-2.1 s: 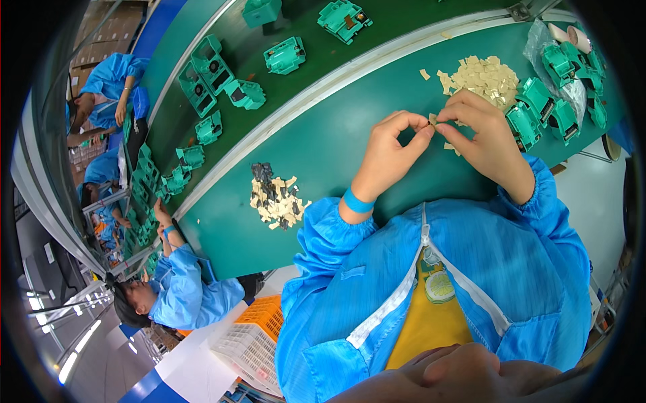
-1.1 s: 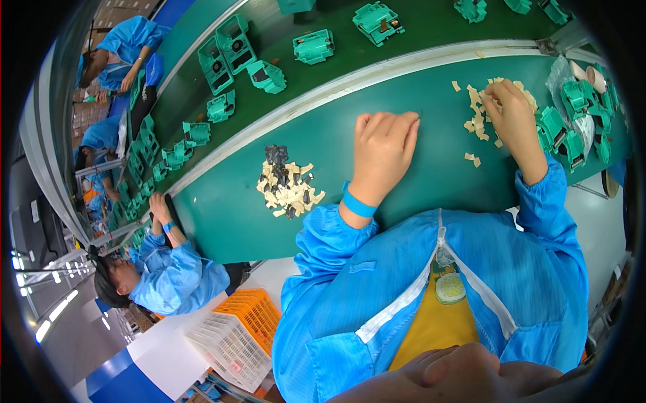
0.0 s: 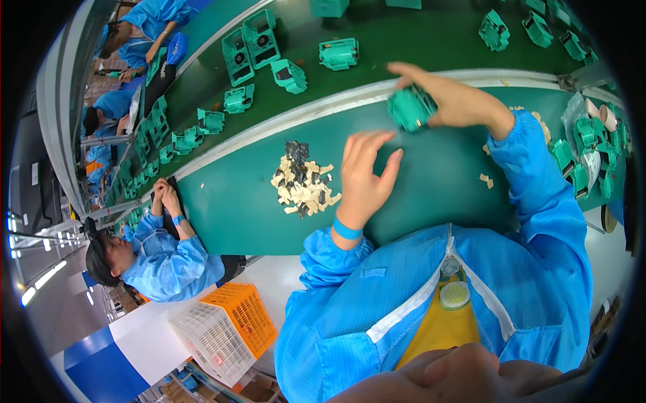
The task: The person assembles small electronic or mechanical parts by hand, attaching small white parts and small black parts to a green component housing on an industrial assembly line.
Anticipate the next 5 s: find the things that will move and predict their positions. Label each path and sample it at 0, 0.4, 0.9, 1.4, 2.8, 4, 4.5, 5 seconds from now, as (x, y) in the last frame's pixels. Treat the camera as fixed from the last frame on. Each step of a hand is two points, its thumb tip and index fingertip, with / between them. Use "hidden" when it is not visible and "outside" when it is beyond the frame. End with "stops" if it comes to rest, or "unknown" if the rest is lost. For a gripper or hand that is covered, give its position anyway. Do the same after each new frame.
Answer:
green plastic housing: (411, 108) (427, 159) (434, 170) (434, 170) (436, 166) (445, 163) (446, 159) (430, 126)
small black adhesive flex strip: (457, 146) (463, 151) (462, 177) (459, 177) (455, 174) (449, 180) (449, 178) hidden
left hand: (398, 154)/(392, 135) (433, 187)/(427, 135) (439, 187)/(439, 146) (439, 185)/(438, 148) (442, 181)/(437, 146) (440, 187)/(434, 150) (440, 182)/(434, 150) (435, 155)/(419, 118)
right hand: (430, 119)/(396, 62) (467, 152)/(468, 144) (457, 179)/(462, 178) (454, 181)/(460, 178) (457, 177)/(460, 175) (455, 181)/(460, 183) (454, 180)/(461, 182) (439, 138)/(446, 121)

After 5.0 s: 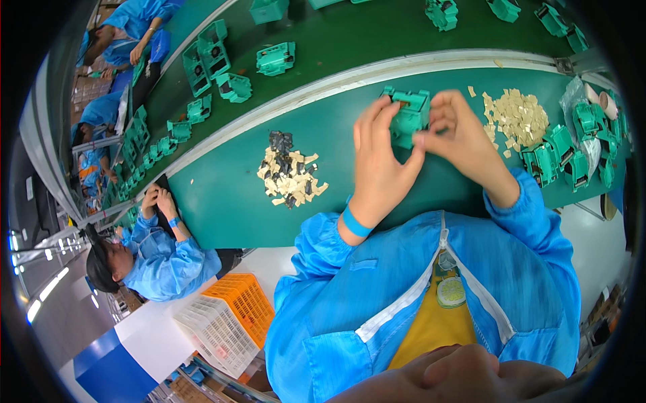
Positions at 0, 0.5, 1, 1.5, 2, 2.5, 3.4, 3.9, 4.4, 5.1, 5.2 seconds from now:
green plastic housing: (408, 117) (374, 15) (364, 16) stops
small black adhesive flex strip: hidden hidden hidden (368, 135) (395, 134) (448, 143) (489, 129) (486, 135) (472, 116) (473, 110) (474, 115)
left hand: (417, 147)/(397, 108) (305, 160)/(298, 157) (300, 153)/(295, 153) (365, 147)/(363, 141) (323, 144)/(316, 139) (443, 147)/(444, 141) (483, 140)/(484, 132) (480, 142)/(481, 135) (463, 124)/(469, 114) stops
right hand: (421, 129)/(430, 108) (392, 18)/(395, 5) (418, 136)/(415, 127) (370, 144)/(363, 150) (403, 141)/(397, 142) (457, 146)/(451, 141) (500, 134)/(498, 125) (493, 141)/(492, 134) (511, 102)/(514, 104) (479, 111)/(479, 119) (479, 116)/(479, 123)

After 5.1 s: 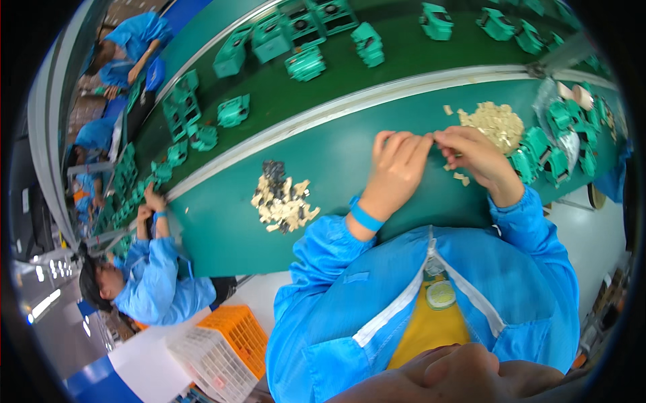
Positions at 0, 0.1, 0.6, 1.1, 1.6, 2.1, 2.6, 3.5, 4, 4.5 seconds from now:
green plastic housing: (523, 164) (523, 164) (520, 165) (447, 167) (396, 174) (392, 178) (376, 172) stops
small black adhesive flex strip: (434, 137) (436, 142) (526, 126) (441, 135) (429, 164) (410, 147) (418, 169) (411, 179) (407, 177) (403, 179)
left hand: (421, 151)/(429, 137) (422, 154)/(430, 140) (429, 162)/(434, 150) (418, 185)/(413, 162) (407, 197)/(397, 162) (405, 208)/(370, 161) (387, 202)/(387, 157) (392, 195)/(387, 165) stops
right hand: (441, 137)/(443, 145) (441, 142)/(442, 149) (513, 172)/(527, 130) (453, 173)/(447, 132) (436, 161)/(438, 160) (423, 164)/(418, 163) (421, 170)/(425, 169) (407, 184)/(414, 181) (405, 182)/(413, 180) (407, 176)/(415, 175)

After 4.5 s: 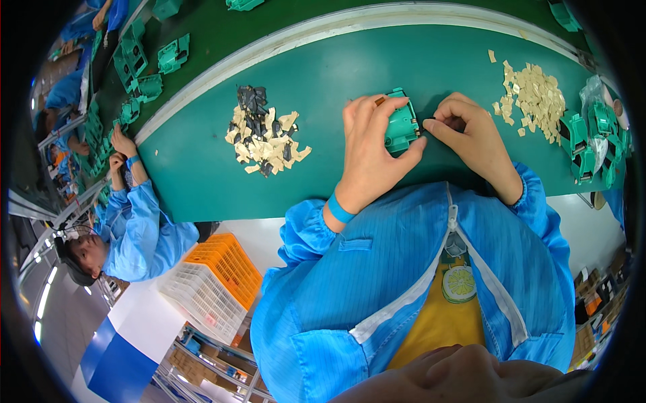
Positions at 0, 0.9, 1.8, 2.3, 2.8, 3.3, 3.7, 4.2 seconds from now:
green plastic housing: (401, 123) (412, 134) (413, 134) (401, 66) outside stops
small black adhesive flex strip: (424, 126) (416, 148) (415, 152) hidden hidden hidden hidden hidden
small black adhesive flex strip: hidden hidden hidden hidden hidden hidden (293, 111) (436, 98)
left hand: (412, 139)/(406, 101) (403, 153)/(403, 112) (403, 156)/(403, 115) (426, 115)/(416, 60) (273, 132)/(264, 125) (294, 109)/(286, 113) (289, 110)/(290, 111) (430, 107)/(431, 99)
right hand: (430, 123)/(439, 123) (424, 149)/(431, 153) (425, 144)/(438, 143) (421, 75)/(425, 55) (374, 1)/outside (417, 105)/(414, 102) (395, 130)/(393, 126) (438, 111)/(430, 104)

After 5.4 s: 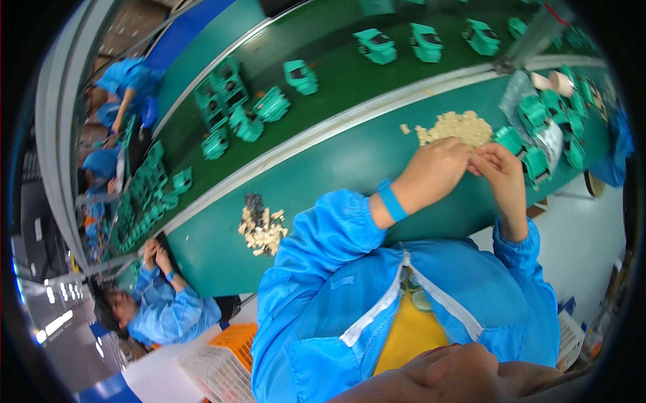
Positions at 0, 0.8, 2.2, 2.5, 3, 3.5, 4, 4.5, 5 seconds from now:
green plastic housing: (510, 141) (510, 141) (510, 141) (510, 141) (510, 141) (510, 141) (524, 135) (418, 178) (397, 175)
small black adhesive flex strip: (472, 153) (487, 147) (479, 149) (481, 144) (473, 132) (481, 140) (542, 112) (494, 118) (423, 131)
left hand: (469, 166)/(468, 159) (450, 145)/(447, 142) (476, 154)/(475, 149) (476, 152)/(476, 145) (464, 141)/(469, 136) (466, 150)/(474, 140) (453, 176)/(453, 156) (426, 210)/(400, 152) (411, 203)/(375, 165)
right hand: (475, 157)/(474, 152) (493, 154)/(488, 145) (487, 156)/(486, 150) (493, 142)/(493, 139) (487, 126)/(487, 125) (487, 138)/(488, 147) (521, 153)/(543, 113) (435, 162)/(414, 158) (418, 186)/(424, 138)

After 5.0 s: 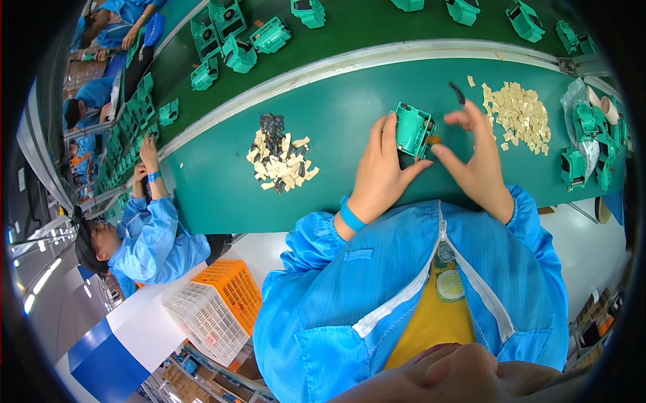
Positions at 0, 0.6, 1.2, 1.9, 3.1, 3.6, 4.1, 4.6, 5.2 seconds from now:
green plastic housing: (413, 131) (414, 137) (422, 150) stops
small black adhesive flex strip: (457, 93) (541, 73) (572, 79) (553, 76) (453, 156) (451, 155) (451, 154) (447, 152) (439, 162)
left hand: (425, 165)/(394, 115) (421, 175)/(386, 125) (419, 179)/(408, 132) (431, 172)/(433, 137) (431, 165)/(430, 130) (431, 163)/(429, 130) (431, 161)/(428, 129) (435, 164)/(428, 129) (432, 171)/(424, 131)
right hand: (438, 150)/(457, 100) (522, 102)/(541, 80) (550, 94)/(568, 85) (536, 102)/(551, 84) (446, 161)/(458, 161) (444, 158)/(454, 160) (444, 158)/(454, 159) (449, 153)/(455, 158) (445, 157)/(449, 157)

